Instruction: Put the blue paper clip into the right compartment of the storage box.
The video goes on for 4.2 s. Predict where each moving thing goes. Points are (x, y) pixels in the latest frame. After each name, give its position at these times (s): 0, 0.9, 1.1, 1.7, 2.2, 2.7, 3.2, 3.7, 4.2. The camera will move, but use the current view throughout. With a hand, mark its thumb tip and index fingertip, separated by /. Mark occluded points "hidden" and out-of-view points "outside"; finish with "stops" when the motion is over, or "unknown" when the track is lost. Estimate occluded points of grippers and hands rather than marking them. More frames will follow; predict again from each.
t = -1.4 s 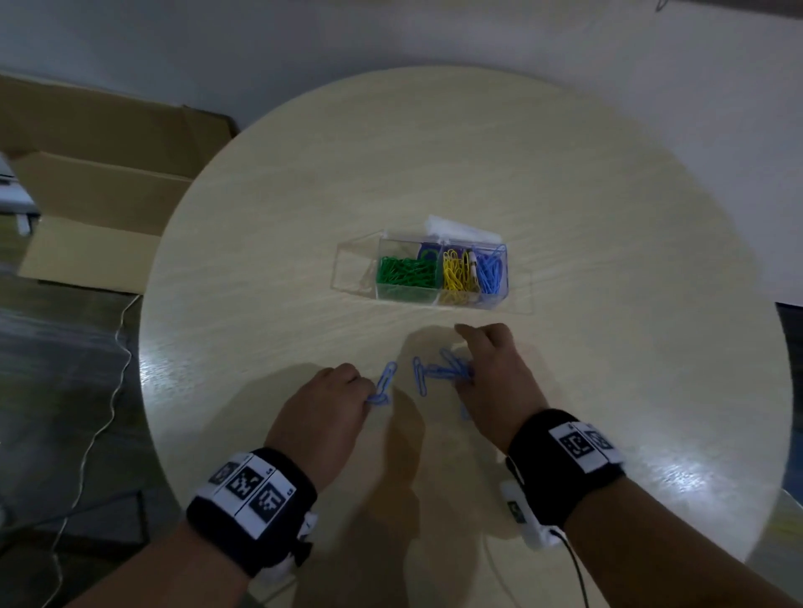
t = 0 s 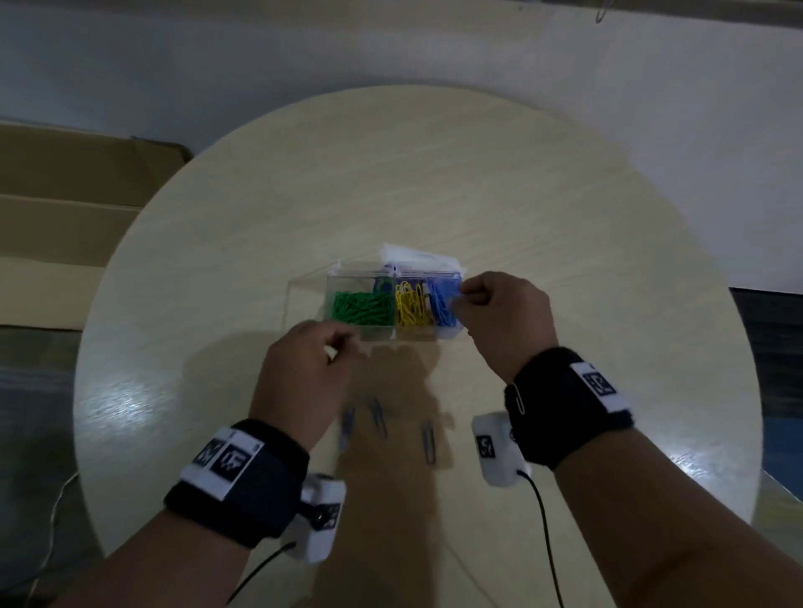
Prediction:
blue paper clip: (429, 443) (453, 433) (464, 430) (495, 342) hidden hidden hidden hidden hidden
left hand: (351, 339)/(360, 335) (364, 430)/(378, 412) (368, 431)/(364, 426) (454, 291)/(443, 287) (332, 279)/(333, 277) (327, 280)/(322, 278) (330, 259)/(335, 266) (328, 259)/(327, 232) (339, 286)/(344, 264)
right hand: (455, 300)/(458, 292) (464, 450)/(458, 441) (476, 442)/(467, 436) (506, 356)/(504, 345) (455, 293)/(456, 287) (443, 298)/(448, 296) (456, 292)/(451, 276) (468, 253)/(469, 251) (440, 311)/(448, 278)

